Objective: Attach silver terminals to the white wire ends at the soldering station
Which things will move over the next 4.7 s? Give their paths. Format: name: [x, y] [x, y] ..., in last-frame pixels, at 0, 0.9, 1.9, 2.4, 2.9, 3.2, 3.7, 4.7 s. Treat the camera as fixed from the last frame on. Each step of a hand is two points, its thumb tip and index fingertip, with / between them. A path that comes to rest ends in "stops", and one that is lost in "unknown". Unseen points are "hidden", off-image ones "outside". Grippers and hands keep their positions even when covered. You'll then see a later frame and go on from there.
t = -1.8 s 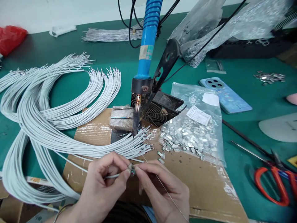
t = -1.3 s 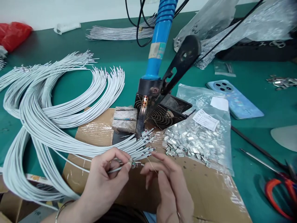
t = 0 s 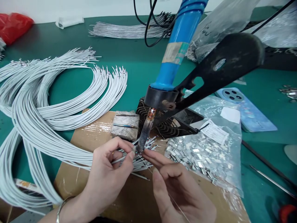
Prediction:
right hand: [151, 167]/[155, 182] [154, 167]/[155, 182] [152, 167]/[154, 183] [151, 166]/[153, 181] [150, 167]/[151, 180] stops

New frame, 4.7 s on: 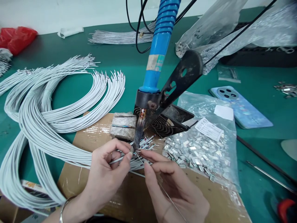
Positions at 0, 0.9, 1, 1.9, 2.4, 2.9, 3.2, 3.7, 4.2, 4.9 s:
white wire: [116, 160] [116, 161] [115, 161] [115, 191] [117, 207] stops
silver terminal: [136, 153] [136, 153] [135, 153] [137, 193] [137, 212] hidden hidden hidden hidden hidden
thin solder wire: [170, 198] [169, 198] [168, 199] [211, 217] [227, 220] outside outside outside outside outside
white wire: hidden hidden hidden [126, 171] [122, 176] [125, 209] [113, 200] [110, 200] [112, 199] [109, 210]
silver terminal: hidden hidden hidden hidden hidden hidden hidden [134, 203] [134, 210] [133, 202]
left hand: [134, 154]/[130, 159] [133, 154]/[129, 159] [133, 154]/[129, 159] [127, 188]/[127, 198] [110, 178]/[115, 176] [121, 207]/[125, 214] [130, 195]/[127, 204] [132, 194]/[126, 206] [132, 200]/[123, 209] [128, 194]/[123, 212]
right hand: [145, 163]/[146, 174] [144, 162]/[144, 171] [144, 162]/[144, 172] [185, 172]/[186, 181] [245, 215]/[205, 198] [168, 190]/[168, 193] [147, 200]/[145, 199] [133, 199]/[130, 197] [132, 203]/[129, 205] [132, 196]/[128, 207]

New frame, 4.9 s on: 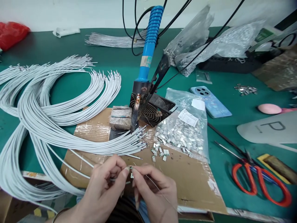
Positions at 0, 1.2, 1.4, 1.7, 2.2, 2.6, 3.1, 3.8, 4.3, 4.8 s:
thin solder wire: [161, 191] [167, 184] [164, 184] [160, 186] [151, 188] [164, 181] [165, 181] [169, 192] [164, 181] [160, 169]
white wire: [112, 180] [113, 168] [113, 168] [115, 170] [116, 168] [114, 164] [117, 163] [117, 160] [116, 152] [117, 146]
silver terminal: [131, 172] [138, 166] [135, 165] [132, 166] [128, 165] [137, 159] [133, 160] [134, 157] [135, 147] [132, 140]
left hand: [128, 166]/[124, 181] [126, 160]/[127, 167] [126, 160]/[125, 168] [126, 160]/[125, 171] [126, 157]/[124, 168] [126, 154]/[125, 164] [128, 156]/[129, 165] [129, 154]/[129, 161] [127, 147]/[126, 152] [126, 141]/[127, 146]
right hand: [131, 167]/[128, 177] [137, 160]/[135, 161] [134, 163]/[131, 162] [130, 163]/[129, 164] [131, 160]/[125, 166] [138, 155]/[136, 158] [136, 157]/[132, 152] [149, 154]/[137, 148] [148, 155]/[148, 167] [143, 148]/[146, 159]

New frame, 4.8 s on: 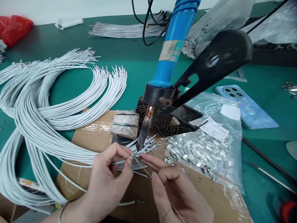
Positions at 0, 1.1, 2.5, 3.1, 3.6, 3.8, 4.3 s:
thin solder wire: [176, 211] [182, 202] [183, 203] [183, 203] [181, 201] stops
white wire: [118, 162] [118, 156] stops
silver terminal: [136, 157] [138, 149] [138, 148] [138, 149] stops
left hand: [129, 157]/[130, 164] [133, 152]/[131, 157] stops
right hand: [152, 171]/[154, 188] [156, 161]/[157, 179] [155, 160]/[158, 178] [153, 161]/[156, 178] stops

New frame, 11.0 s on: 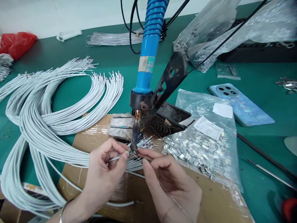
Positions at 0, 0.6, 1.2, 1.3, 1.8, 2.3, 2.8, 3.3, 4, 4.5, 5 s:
thin solder wire: [170, 196] [169, 195] [169, 194] [169, 194] [168, 193] [168, 194] [168, 205] [237, 216] outside outside outside
white wire: [114, 159] [115, 159] [115, 159] [115, 159] [114, 159] [113, 159] [113, 170] [117, 205] hidden hidden hidden
silver terminal: [134, 152] [134, 153] [134, 153] [134, 153] [134, 153] [133, 153] [133, 163] [138, 206] hidden hidden hidden
white wire: hidden hidden hidden hidden hidden hidden hidden [120, 182] [120, 182] [117, 217] [109, 193]
silver terminal: hidden hidden hidden hidden hidden hidden hidden hidden [166, 181] [164, 183] [147, 192]
left hand: [127, 151]/[126, 158] [128, 153]/[126, 161] [127, 152]/[127, 160] [127, 152]/[127, 160] [126, 152]/[126, 159] [128, 153]/[126, 161] [124, 164]/[126, 170] [119, 196]/[125, 203] [94, 173]/[99, 174] [132, 205]/[133, 215] [127, 181]/[123, 188]
right hand: [144, 159]/[147, 174] [143, 160]/[146, 173] [143, 161]/[145, 172] [143, 161]/[145, 172] [141, 161]/[144, 171] [141, 161]/[144, 172] [141, 167]/[143, 180] [253, 201]/[202, 182] [187, 185]/[178, 183] [164, 183]/[163, 181] [148, 189]/[147, 191]

